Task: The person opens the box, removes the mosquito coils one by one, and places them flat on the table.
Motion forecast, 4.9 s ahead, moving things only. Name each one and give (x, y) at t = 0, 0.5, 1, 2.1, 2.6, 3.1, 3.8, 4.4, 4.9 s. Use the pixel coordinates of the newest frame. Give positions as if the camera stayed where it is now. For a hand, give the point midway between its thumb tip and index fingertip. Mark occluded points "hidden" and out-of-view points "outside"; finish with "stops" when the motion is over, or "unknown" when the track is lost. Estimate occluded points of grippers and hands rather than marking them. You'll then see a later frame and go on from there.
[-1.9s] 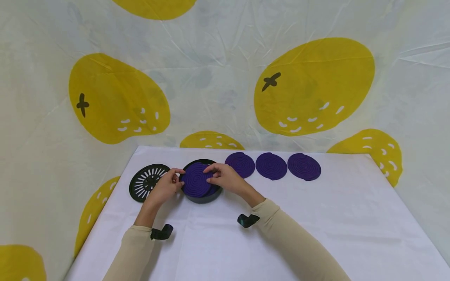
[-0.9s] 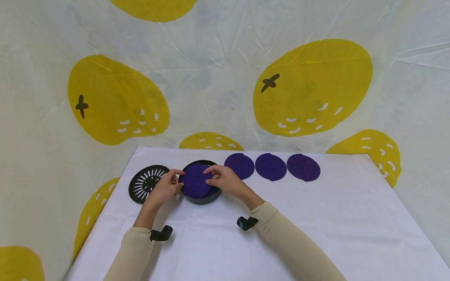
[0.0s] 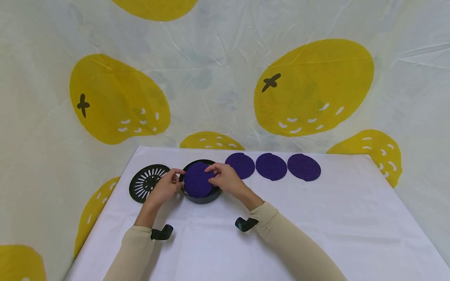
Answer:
purple mosquito coil: (199, 180) (202, 180) (206, 177) (229, 170) (238, 171) (249, 170) (266, 171) (280, 169) (291, 167)
right hand: (211, 178) (213, 176) (219, 173) (242, 166) (252, 167) (264, 166) (280, 167) (295, 165) (306, 163)

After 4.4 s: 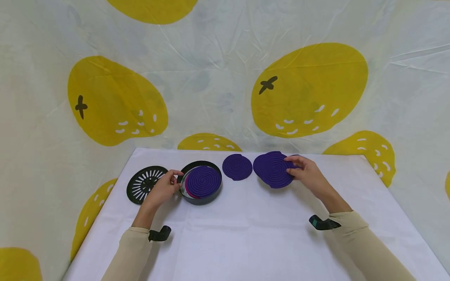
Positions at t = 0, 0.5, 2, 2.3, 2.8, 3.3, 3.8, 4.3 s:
purple mosquito coil: (277, 169) (287, 167) (311, 163) (316, 162) (323, 163) (328, 165) (333, 167) (336, 168)
right hand: (292, 166) (302, 164) (327, 159) (333, 159) (338, 160) (343, 161) (348, 162) (351, 164)

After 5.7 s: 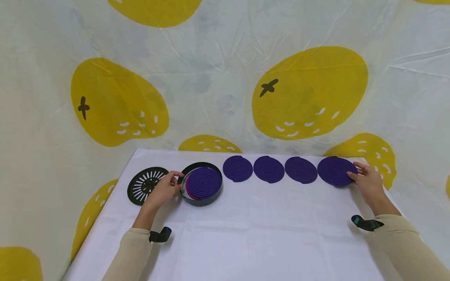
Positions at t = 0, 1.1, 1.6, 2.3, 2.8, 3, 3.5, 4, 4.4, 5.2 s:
right hand: (358, 168) (359, 172) (360, 170) (347, 166) (331, 165) (325, 165) (311, 164) (294, 166) (282, 168) (260, 170)

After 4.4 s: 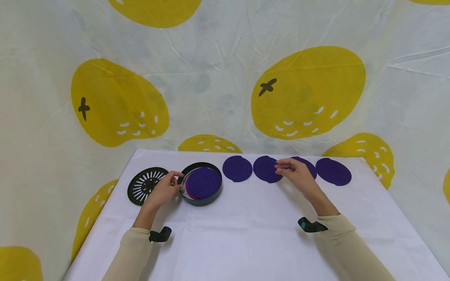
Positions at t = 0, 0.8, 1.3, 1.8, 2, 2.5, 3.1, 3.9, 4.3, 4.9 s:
right hand: (282, 167) (260, 169) (248, 170) (235, 172) (230, 173) (220, 175) (212, 174) (209, 177) (209, 176) (209, 174)

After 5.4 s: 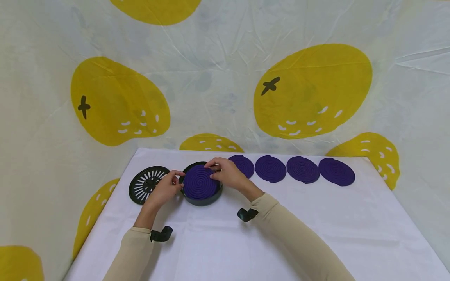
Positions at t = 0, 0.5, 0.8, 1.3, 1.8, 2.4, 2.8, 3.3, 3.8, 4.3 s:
purple mosquito coil: (200, 182) (200, 182) (201, 181) (206, 177) (212, 175) (221, 176) (227, 176) (234, 179) (240, 184) (241, 190)
right hand: (212, 173) (213, 178) (213, 177) (219, 174) (227, 171) (236, 171) (242, 172) (249, 174) (255, 177) (257, 182)

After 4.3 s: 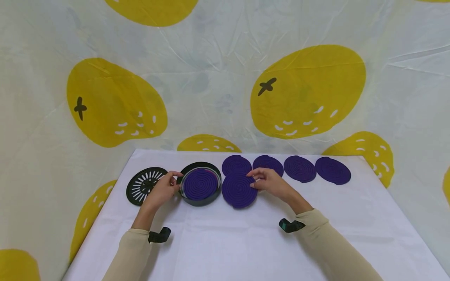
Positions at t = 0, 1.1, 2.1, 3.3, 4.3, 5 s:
purple mosquito coil: (239, 190) (238, 196) stops
right hand: (255, 182) (253, 188) (252, 186) (238, 178) (218, 172) (213, 175)

